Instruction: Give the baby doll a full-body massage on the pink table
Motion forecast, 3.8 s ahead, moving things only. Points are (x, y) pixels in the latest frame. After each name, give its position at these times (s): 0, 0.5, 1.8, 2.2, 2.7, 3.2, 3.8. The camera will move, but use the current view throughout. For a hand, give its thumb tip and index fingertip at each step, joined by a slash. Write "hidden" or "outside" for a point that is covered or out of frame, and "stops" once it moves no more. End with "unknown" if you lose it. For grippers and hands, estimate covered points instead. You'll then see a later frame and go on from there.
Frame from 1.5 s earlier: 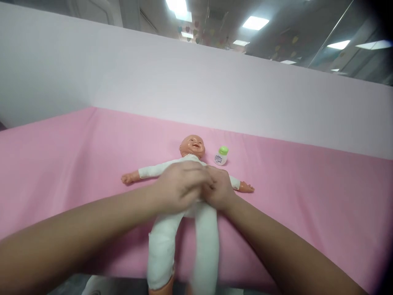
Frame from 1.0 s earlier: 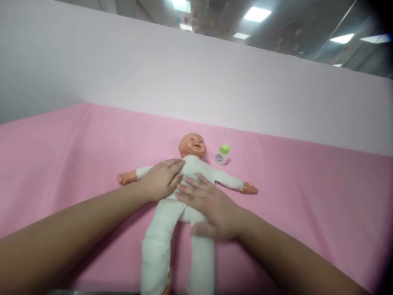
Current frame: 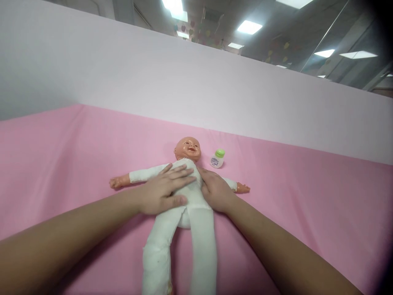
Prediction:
left hand: (189, 201)/(199, 178) (178, 170)/(183, 160) (191, 232)/(209, 195) (182, 180)/(185, 161) (177, 170)/(182, 166) (179, 173)/(183, 164) (196, 234)/(216, 209)
right hand: (205, 185)/(193, 166) (183, 252)/(164, 222) (206, 183)/(192, 166) (208, 182)/(193, 167) (175, 275)/(158, 227) (192, 184)/(187, 168) (203, 181)/(197, 170)

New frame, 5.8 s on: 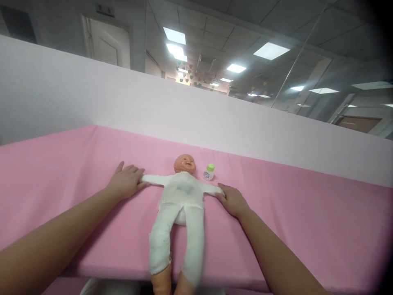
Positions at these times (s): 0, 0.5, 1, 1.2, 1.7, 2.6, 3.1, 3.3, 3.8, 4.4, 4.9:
left hand: (149, 182)/(146, 173) (145, 176)/(139, 169) (144, 172)/(143, 168) (145, 172)/(144, 168) (144, 171)/(143, 168) (143, 172)/(144, 167) (143, 169)/(144, 169) (142, 171)/(143, 168) (141, 171)/(142, 168) (141, 169)/(143, 168) (142, 174)/(143, 168)
right hand: (217, 193)/(218, 184) (222, 196)/(227, 192) (230, 188)/(229, 185) (229, 190)/(228, 186) (227, 190)/(226, 186) (228, 189)/(228, 186) (231, 182)/(229, 187) (230, 185)/(228, 184) (229, 188)/(229, 185) (231, 185)/(229, 187) (231, 192)/(231, 185)

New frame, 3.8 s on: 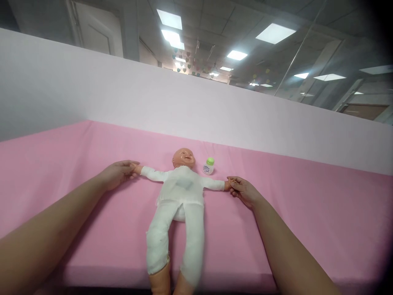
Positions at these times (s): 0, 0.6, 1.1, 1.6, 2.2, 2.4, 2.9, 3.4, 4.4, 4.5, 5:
right hand: (229, 182)/(228, 179) (231, 179)/(229, 181) (231, 186)/(231, 178) (230, 181)/(232, 184) (232, 183)/(230, 180) (230, 186)/(231, 182) (231, 178)/(231, 183) (227, 183)/(230, 185) (228, 184)/(232, 186) (229, 180)/(233, 186) (230, 184)/(229, 181)

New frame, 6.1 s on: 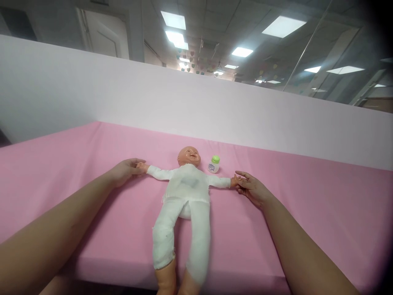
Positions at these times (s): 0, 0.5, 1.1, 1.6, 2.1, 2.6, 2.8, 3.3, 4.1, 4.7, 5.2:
left hand: (146, 171)/(145, 162) (150, 164)/(146, 161) (159, 166)/(158, 162) (173, 187)/(183, 179) (156, 162)/(151, 165) (164, 166)/(163, 159) (172, 184)/(179, 174) (165, 166)/(164, 166) (170, 174)/(172, 167) (170, 173)/(171, 170) (162, 163)/(161, 166)
right hand: (237, 180)/(236, 172) (229, 180)/(229, 179) (222, 173)/(223, 167) (202, 197)/(190, 187) (227, 168)/(228, 172) (221, 169)/(227, 161) (206, 185)/(202, 176) (214, 173)/(218, 160) (212, 178)/(211, 162) (214, 174)/(214, 162) (222, 173)/(225, 168)

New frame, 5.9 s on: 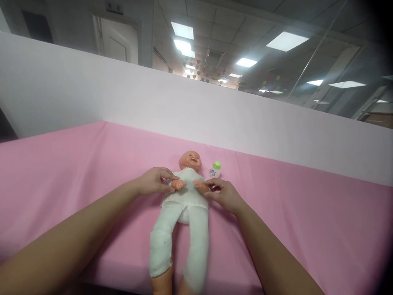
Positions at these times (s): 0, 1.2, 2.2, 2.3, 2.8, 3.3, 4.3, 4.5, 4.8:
left hand: (174, 190)/(180, 181) (173, 193)/(181, 183) (169, 171)/(169, 167) (173, 184)/(176, 177) (173, 177)/(174, 171) (162, 162)/(159, 163) unknown
right hand: (206, 193)/(203, 184) (206, 199)/(202, 189) (221, 177)/(224, 170) (211, 188)/(211, 179) (214, 181)/(213, 172) (226, 174)/(230, 172) (238, 169)/(228, 173) (243, 173)/(230, 178) (240, 170)/(235, 175)

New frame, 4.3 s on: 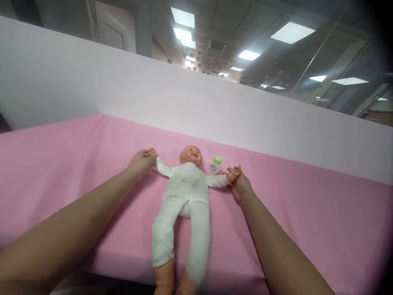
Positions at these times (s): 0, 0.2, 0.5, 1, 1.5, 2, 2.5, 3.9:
right hand: (239, 165)/(228, 168) (243, 168)/(230, 173) (240, 166)/(236, 170) (228, 172)/(232, 167) (224, 168)/(231, 159) (204, 177)/(202, 167) (228, 174)/(230, 171) (229, 169)/(235, 167)

